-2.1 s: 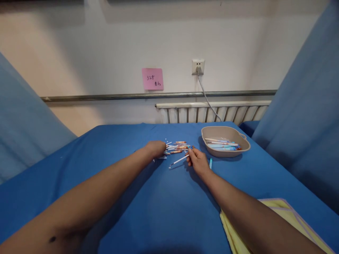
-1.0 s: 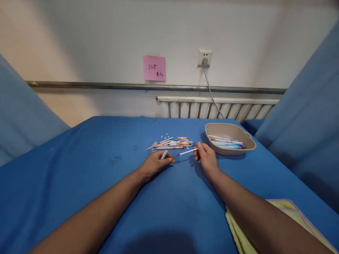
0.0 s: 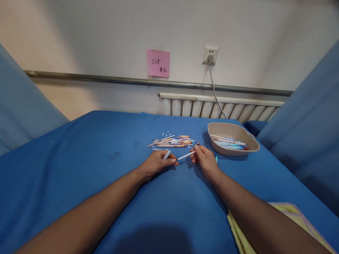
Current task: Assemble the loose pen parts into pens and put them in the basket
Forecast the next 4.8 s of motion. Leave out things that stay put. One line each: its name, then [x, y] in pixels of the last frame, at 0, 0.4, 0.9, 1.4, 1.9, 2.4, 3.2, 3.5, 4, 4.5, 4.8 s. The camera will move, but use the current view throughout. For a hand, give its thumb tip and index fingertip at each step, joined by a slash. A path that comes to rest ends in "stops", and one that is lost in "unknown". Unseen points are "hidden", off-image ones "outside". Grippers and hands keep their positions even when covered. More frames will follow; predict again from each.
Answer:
white pen refill: [186, 155] [188, 153] [189, 152] [189, 152] [190, 153] [181, 158] [180, 158] [178, 153] [179, 154] [184, 161] [183, 163]
grey-blue lower pen barrel: [167, 155] [170, 157] [174, 159] [174, 159] [175, 160] [173, 165] [169, 173] [170, 169] [169, 170] [170, 173] [177, 168]
light blue upper pen barrel: [217, 159] [217, 159] [217, 159] [217, 159] [217, 159] [217, 159] [217, 159] [211, 157] [202, 152] [194, 150] [193, 151]
left hand: [178, 160]/[177, 163] [173, 152]/[179, 158] [176, 157]/[179, 164] [176, 156]/[179, 163] [178, 160]/[179, 165] [179, 161]/[180, 167] [178, 161]/[181, 167] [177, 159]/[180, 162] [177, 161]/[179, 164] [181, 165]/[183, 169] [182, 167]/[182, 170]
right hand: [194, 145]/[191, 152] [198, 143]/[194, 150] [200, 142]/[195, 148] [200, 142]/[196, 149] [200, 142]/[195, 149] [187, 154]/[180, 156] [185, 156]/[179, 150] [204, 156]/[207, 156] [204, 158]/[202, 151] [195, 149]/[195, 144] [193, 152]/[194, 146]

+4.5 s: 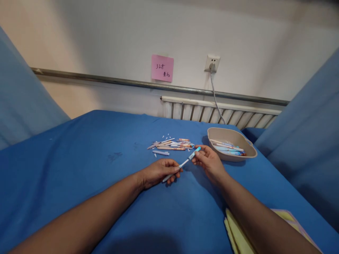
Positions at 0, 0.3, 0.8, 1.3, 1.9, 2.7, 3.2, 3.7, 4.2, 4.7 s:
grey-blue lower pen barrel: [169, 176] [177, 170] [178, 167] [178, 169] [175, 172] [177, 171] [173, 174] [173, 174] [176, 175] [173, 168]
light blue upper pen barrel: [194, 153] [194, 155] [190, 162] [189, 165] [187, 170] [189, 169] [182, 173] [183, 174] [185, 169] [187, 165]
left hand: [181, 168]/[182, 172] [182, 170]/[182, 173] [182, 170]/[180, 171] [183, 172]/[182, 172] [183, 175]/[183, 171] [182, 173]/[182, 172] [181, 176]/[181, 174] [181, 178]/[181, 174] [181, 178]/[182, 176] [179, 170]/[180, 169]
right hand: [195, 153]/[196, 148] [193, 155]/[194, 150] [188, 164]/[190, 161] [186, 167]/[188, 165] [184, 171]/[185, 174] [184, 172]/[186, 174] [182, 173]/[184, 176] [182, 176]/[183, 177] [182, 171]/[184, 179] [197, 160]/[195, 158]

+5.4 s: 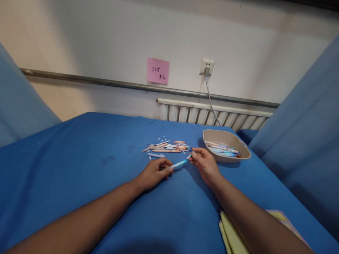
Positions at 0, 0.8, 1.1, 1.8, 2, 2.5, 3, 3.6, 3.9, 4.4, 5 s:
grey-blue lower pen barrel: [172, 167] [171, 166] [171, 166] [170, 165] [171, 166] [170, 166] [171, 166] [172, 170] [172, 170] [174, 169] [199, 147]
light blue upper pen barrel: [181, 163] [181, 161] [180, 161] [178, 160] [179, 162] [179, 162] [180, 163] [181, 165] [181, 165] [183, 163] [211, 141]
teal pen clicker cap: [190, 156] [190, 156] [191, 156] [188, 156] [190, 158] [189, 157] [189, 158] [189, 159] [189, 159] [191, 157] [219, 138]
left hand: [174, 170]/[173, 169] [174, 168]/[172, 168] [174, 167]/[172, 167] [174, 167]/[173, 168] [174, 169]/[174, 170] [174, 167]/[173, 169] [174, 168]/[174, 170] [176, 171]/[176, 173] [176, 171]/[176, 174] [178, 172]/[177, 174] [202, 148]/[200, 149]
right hand: [192, 154]/[193, 151] [190, 155]/[192, 153] [190, 156]/[192, 154] [190, 156]/[189, 156] [192, 155]/[190, 157] [192, 157]/[189, 157] [189, 159]/[188, 156] [189, 156]/[191, 156] [188, 156]/[190, 157] [182, 162]/[185, 160] [176, 170]/[174, 167]

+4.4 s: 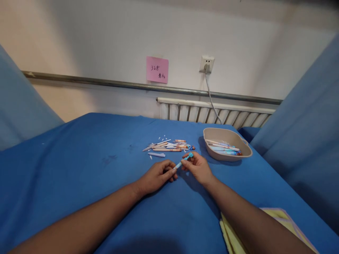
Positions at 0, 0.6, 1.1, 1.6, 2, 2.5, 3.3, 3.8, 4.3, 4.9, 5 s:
grey-blue lower pen barrel: [175, 168] [199, 145] [225, 138] hidden hidden hidden hidden hidden hidden hidden hidden
light blue upper pen barrel: [183, 162] [211, 140] [237, 136] [232, 145] [232, 151] stops
teal pen clicker cap: [191, 155] [218, 137] [244, 135] [239, 146] [239, 152] stops
lavender-grey lower pen barrel: [156, 154] [156, 154] [156, 154] [156, 154] [156, 154] [156, 154] [154, 156] [157, 157] [156, 171] [158, 170] [159, 169]
peach upper pen barrel: hidden hidden hidden hidden hidden [173, 151] [173, 151] [173, 151] [174, 155] [175, 160] [175, 160]
left hand: [178, 170]/[178, 172] [202, 146]/[200, 148] [228, 140]/[224, 140] [224, 147]/[221, 146] [222, 139]/[220, 139] [146, 152]/[146, 152] [153, 157]/[154, 157] [153, 156]/[156, 158] [154, 157]/[158, 154] [162, 173]/[163, 166] [162, 171]/[163, 166]
right hand: [182, 161]/[185, 159] [176, 168]/[174, 166] [178, 165]/[174, 161] [177, 162]/[172, 159] [178, 165]/[174, 161] [178, 169]/[178, 168] [177, 166]/[178, 167] [178, 160]/[174, 152] [172, 159]/[171, 158] [177, 155]/[174, 149] [176, 155]/[173, 149]

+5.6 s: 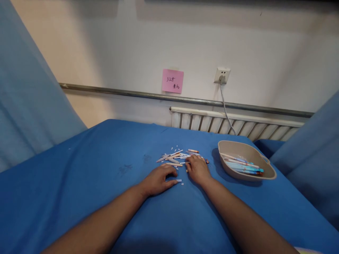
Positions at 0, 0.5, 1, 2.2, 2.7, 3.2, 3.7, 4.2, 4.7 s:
lavender-grey lower pen barrel: [175, 181] [175, 182] [168, 167] [175, 163] [175, 163] [176, 164] [177, 167] [179, 167] [182, 168]
white pen refill: hidden [181, 167] [204, 168] [203, 163] [202, 163] [200, 163] [199, 167] [201, 165] [204, 163]
peach upper pen barrel: [187, 171] [192, 182] [204, 199] stops
left hand: [178, 183]/[179, 180] [177, 184]/[177, 179] [170, 168]/[171, 169] [185, 164]/[183, 168] [186, 164]/[184, 165] [187, 166]/[186, 168] [188, 167]/[187, 170] [190, 170]/[189, 164] [188, 169]/[190, 171]
right hand: [187, 164]/[186, 161] [187, 169]/[182, 167] [202, 162]/[201, 166] [205, 159]/[202, 165] [205, 159]/[201, 163] [202, 160]/[199, 164] [194, 164]/[193, 169] [198, 162]/[196, 167] [200, 161]/[198, 165]

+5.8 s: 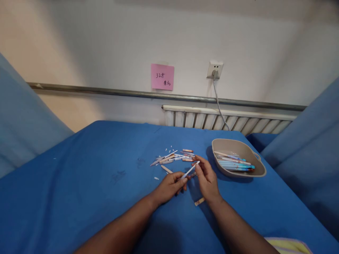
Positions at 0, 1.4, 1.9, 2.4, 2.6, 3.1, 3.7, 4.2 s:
lavender-grey lower pen barrel: [181, 179] [175, 169] [173, 173] [174, 172] stops
white pen refill: [191, 169] [179, 162] [193, 145] [205, 129] [205, 129] [198, 131] [196, 131] [184, 142]
peach upper pen barrel: [200, 202] [201, 201] [197, 174] [194, 176] [191, 182] [193, 191] stops
left hand: [189, 180]/[191, 182] [178, 165]/[182, 169] [176, 166]/[182, 167] [178, 166]/[179, 171] [180, 167]/[180, 173] [179, 167]/[179, 174] [179, 167]/[180, 172] [181, 171]/[181, 171]
right hand: [196, 168]/[195, 158] [202, 207]/[200, 195] [195, 174]/[195, 176] [192, 176]/[191, 177] [191, 178]/[191, 179] [197, 131]/[198, 129] [196, 133]/[198, 133] [184, 141]/[187, 144]

